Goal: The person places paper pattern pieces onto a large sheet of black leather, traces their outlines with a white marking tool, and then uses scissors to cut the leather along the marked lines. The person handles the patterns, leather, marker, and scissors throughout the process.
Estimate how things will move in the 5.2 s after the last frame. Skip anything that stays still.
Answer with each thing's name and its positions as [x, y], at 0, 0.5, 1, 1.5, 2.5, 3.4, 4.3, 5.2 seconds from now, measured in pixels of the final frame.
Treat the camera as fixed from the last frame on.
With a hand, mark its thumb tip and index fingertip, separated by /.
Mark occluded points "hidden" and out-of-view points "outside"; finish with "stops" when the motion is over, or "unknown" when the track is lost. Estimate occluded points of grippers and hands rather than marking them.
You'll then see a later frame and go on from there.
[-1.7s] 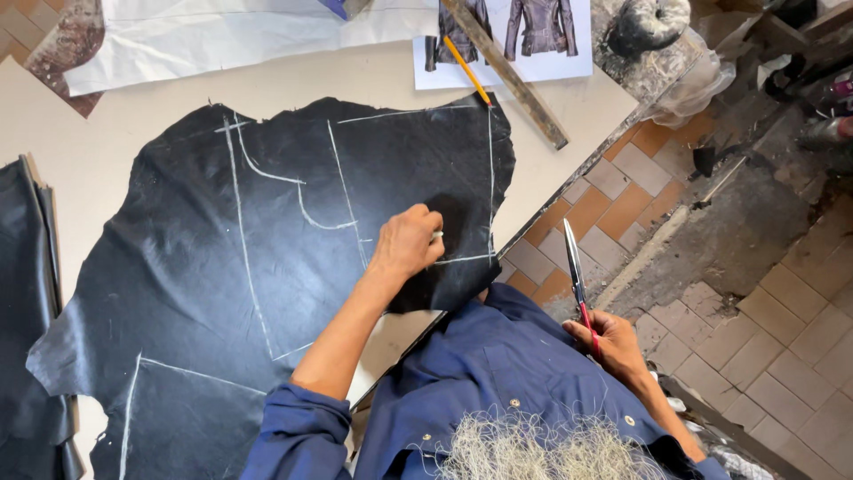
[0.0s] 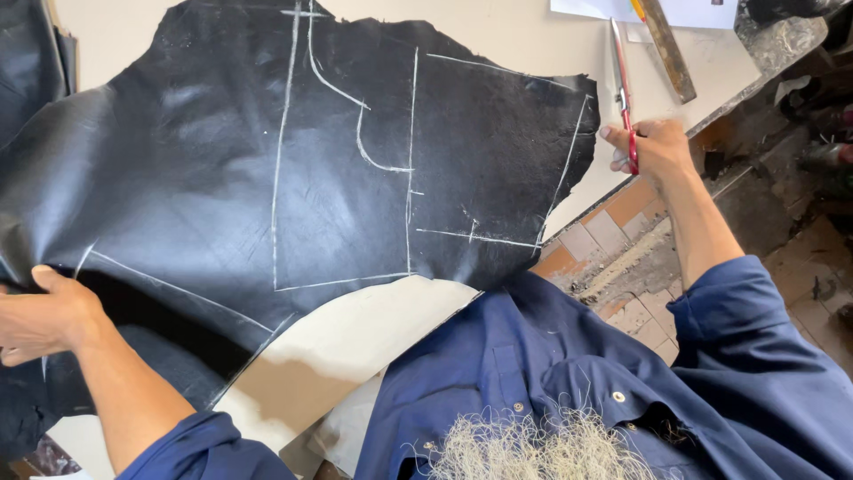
black leather sheet with white markings: hidden [324, 176] [364, 167] [365, 167] [366, 167] [356, 167] [342, 171] [338, 179]
red-handled scissors: [625, 113] [708, 156] [678, 114] [649, 114] [620, 104] [577, 85] [527, 68] [617, 82]
right hand: [596, 128]/[611, 141] [701, 177]/[712, 191] [703, 128]/[705, 141] [669, 135]/[688, 132] [636, 125]/[657, 129] [588, 111]/[627, 102] [540, 95]/[582, 82] [639, 124]/[639, 98]

